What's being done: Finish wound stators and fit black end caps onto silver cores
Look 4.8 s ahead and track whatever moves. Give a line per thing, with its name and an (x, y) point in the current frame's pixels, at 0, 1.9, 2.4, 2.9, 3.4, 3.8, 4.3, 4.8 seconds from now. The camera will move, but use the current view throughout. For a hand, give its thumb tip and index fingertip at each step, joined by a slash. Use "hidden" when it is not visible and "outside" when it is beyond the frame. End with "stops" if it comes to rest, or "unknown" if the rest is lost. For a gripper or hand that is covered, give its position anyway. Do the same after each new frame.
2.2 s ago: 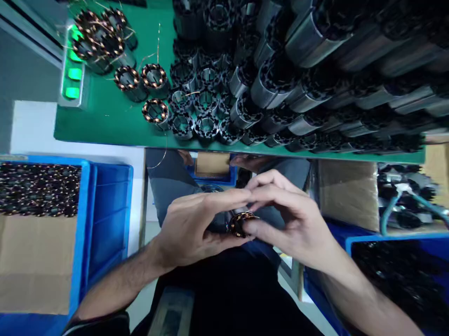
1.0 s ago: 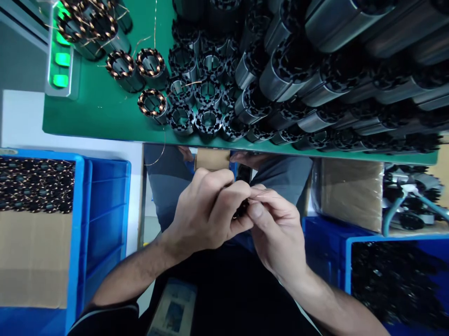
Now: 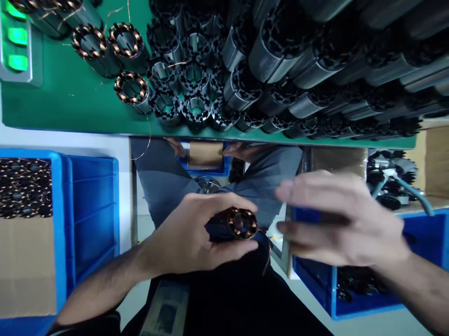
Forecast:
copper-wound stator: (237, 224) (80, 124) (94, 85) stops
copper-wound stator: (41, 13) (41, 13) (28, 0) (88, 112) (253, 183) (269, 182) (253, 193) (261, 192)
left hand: (252, 231)/(256, 216) (97, 131)/(89, 126) (28, 24)/outside unknown

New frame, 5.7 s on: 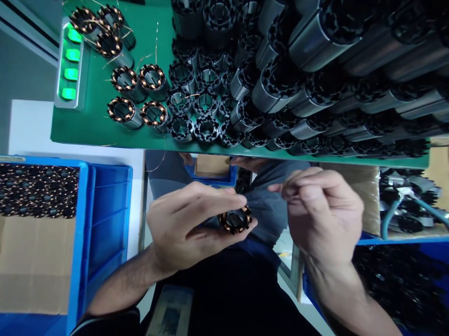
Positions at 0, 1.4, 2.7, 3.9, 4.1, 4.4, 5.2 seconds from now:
copper-wound stator: (235, 217) (248, 210) (258, 232) (62, 87) (98, 89) stops
copper-wound stator: (113, 48) (113, 48) (113, 48) (113, 48) (113, 48) (112, 52) (288, 203)
left hand: (254, 218)/(244, 206) (246, 205)/(237, 191) (258, 240)/(267, 242) (84, 100)/(83, 100) (93, 83)/(94, 80) (100, 65)/(108, 54) (252, 198)/(268, 210)
right hand: (292, 186)/(284, 187) (261, 217)/(268, 223) (265, 239)/(274, 255) unknown

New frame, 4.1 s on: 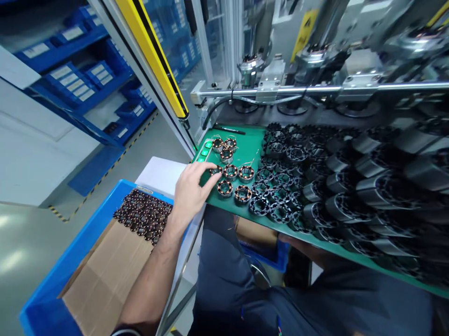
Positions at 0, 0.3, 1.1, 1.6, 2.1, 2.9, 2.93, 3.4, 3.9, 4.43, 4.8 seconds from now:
copper-wound stator: (226, 155) (227, 154) (385, 323) (403, 313) (349, 299) (356, 327) (350, 323) (327, 335) (319, 307) (327, 322) (316, 329)
left hand: (217, 170)/(216, 168) (218, 159)/(224, 155) (346, 300)/(365, 321) (307, 290)/(309, 300) (333, 298)/(326, 300) (316, 313)/(293, 273) outside/(297, 270) outside/(350, 327) (350, 324)/(331, 293) (342, 318)/(332, 300) (338, 327)/(340, 326)

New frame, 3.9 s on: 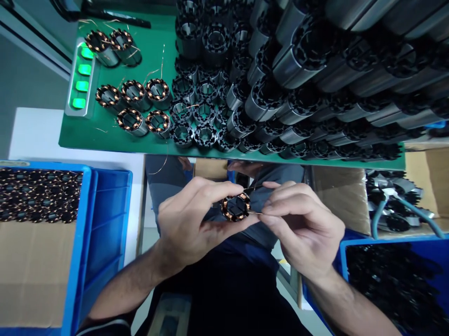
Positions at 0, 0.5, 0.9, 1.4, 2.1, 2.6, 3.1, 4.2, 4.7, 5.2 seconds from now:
copper-wound stator: (236, 206) (242, 213) (236, 221) (245, 229) (249, 226) (249, 224) (258, 238) (90, 128) (105, 119) (105, 119)
copper-wound stator: (102, 47) (102, 47) (102, 47) (102, 47) (102, 47) (102, 47) (102, 47) (102, 47) (99, 49) (124, 152)
left hand: (255, 207)/(241, 191) (250, 206)/(245, 196) (249, 213)/(251, 211) (255, 244)/(262, 228) (250, 236)/(260, 221) (251, 232)/(260, 218) (253, 236)/(267, 231) (105, 135)/(104, 135) (103, 75)/(94, 48) unknown
right hand: (251, 209)/(259, 213) (241, 212)/(243, 202) (250, 219)/(252, 222) (271, 241)/(265, 246) (268, 248)/(299, 252) (267, 243)/(295, 253) (265, 250)/(292, 258) unknown

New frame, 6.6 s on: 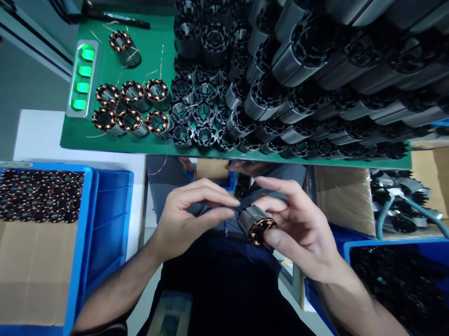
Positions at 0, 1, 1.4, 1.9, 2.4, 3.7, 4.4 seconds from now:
copper-wound stator: (257, 225) (241, 221) (234, 219) (237, 214) (228, 209) (254, 237) (260, 230)
left hand: (237, 210)/(236, 208) (256, 232)/(254, 200) (256, 221)/(244, 207) (255, 216)/(250, 198) (244, 216)/(251, 210) (249, 233)/(260, 243) (250, 236)/(264, 237)
right hand: (258, 229)/(254, 182) (238, 223)/(234, 179) (289, 188)/(288, 195) (253, 214)/(262, 216) (245, 210)/(246, 213) (266, 258)/(270, 262) (263, 247)/(272, 254)

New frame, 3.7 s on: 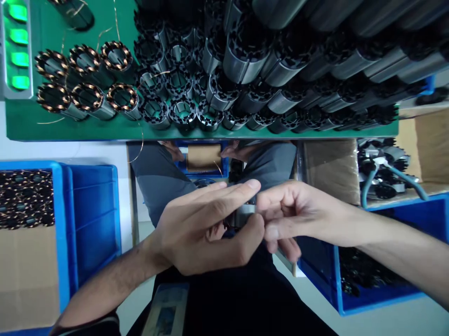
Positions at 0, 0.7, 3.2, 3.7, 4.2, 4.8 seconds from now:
copper-wound stator: (245, 216) (251, 209) outside (22, 107) stops
copper-wound stator: (72, 11) (72, 11) (72, 11) (72, 11) (111, 60) (248, 169)
left hand: (240, 213)/(251, 222) (241, 216)/(256, 215) (22, 133)/(23, 130) (13, 28)/outside unknown
right hand: (257, 236)/(263, 240) (254, 226)/(265, 232) unknown

